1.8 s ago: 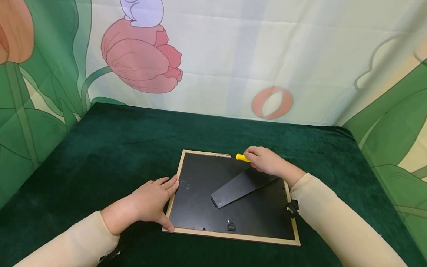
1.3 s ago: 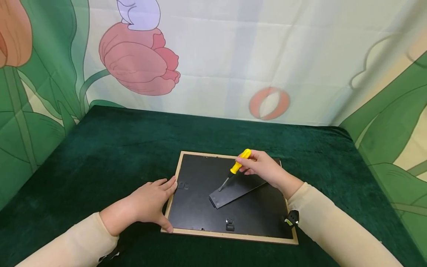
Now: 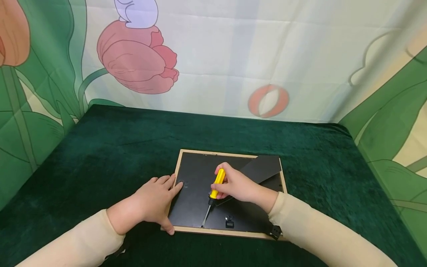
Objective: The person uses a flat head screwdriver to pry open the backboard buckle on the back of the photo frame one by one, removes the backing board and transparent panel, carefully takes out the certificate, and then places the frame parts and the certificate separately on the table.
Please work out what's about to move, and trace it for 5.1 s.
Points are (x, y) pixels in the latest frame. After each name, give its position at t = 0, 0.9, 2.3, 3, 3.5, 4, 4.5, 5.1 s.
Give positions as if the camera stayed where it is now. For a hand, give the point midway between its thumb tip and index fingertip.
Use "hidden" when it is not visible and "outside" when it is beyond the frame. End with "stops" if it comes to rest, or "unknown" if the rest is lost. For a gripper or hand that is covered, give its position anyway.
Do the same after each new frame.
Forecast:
yellow-handled flat head screwdriver: (214, 194) (211, 203) (222, 208) (253, 192) (247, 197) (244, 199) (255, 185) (277, 169)
right hand: (213, 178) (209, 191) (222, 195) (248, 173) (242, 179) (240, 181) (250, 167) (266, 163)

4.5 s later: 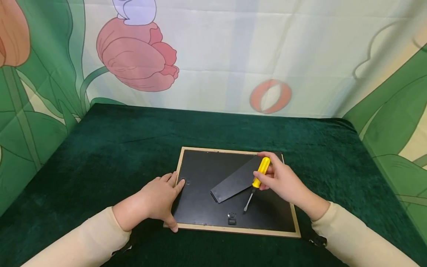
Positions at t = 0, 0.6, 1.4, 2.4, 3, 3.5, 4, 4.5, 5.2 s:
yellow-handled flat head screwdriver: (257, 182) (279, 166) (274, 163) (260, 162) (268, 162) (286, 160) (296, 164) (295, 168) (284, 171)
right hand: (252, 164) (268, 160) (265, 163) (253, 163) (260, 164) (276, 160) (284, 160) (282, 166) (275, 172)

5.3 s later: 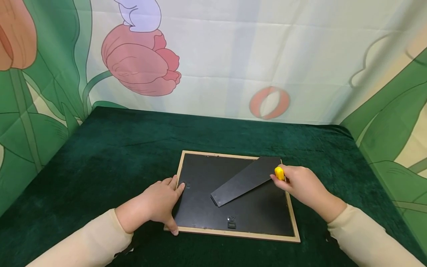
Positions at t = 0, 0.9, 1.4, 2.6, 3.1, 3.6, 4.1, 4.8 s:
yellow-handled flat head screwdriver: (280, 176) (271, 176) (258, 185) (299, 172) (314, 178) (318, 203) (317, 218) (315, 224)
right hand: (272, 177) (263, 176) (254, 184) (284, 167) (301, 167) (303, 195) (303, 202) (300, 201)

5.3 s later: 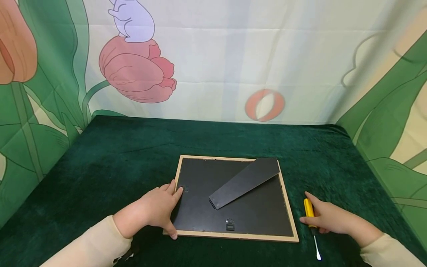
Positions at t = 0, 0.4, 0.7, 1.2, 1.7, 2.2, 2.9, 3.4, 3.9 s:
black backing board with stand: (229, 196) (229, 196) (229, 196) (229, 196) (230, 193) (224, 197) (224, 197) (224, 197) (221, 202)
left hand: (184, 206) (192, 201) (214, 191) (224, 194) (225, 192) (218, 196) (179, 175) (178, 180) (177, 181)

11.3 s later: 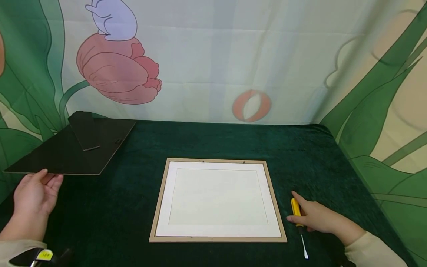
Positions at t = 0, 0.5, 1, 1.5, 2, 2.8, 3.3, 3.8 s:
right hand: (283, 199) (283, 199) (286, 194) (278, 194) (269, 205) unknown

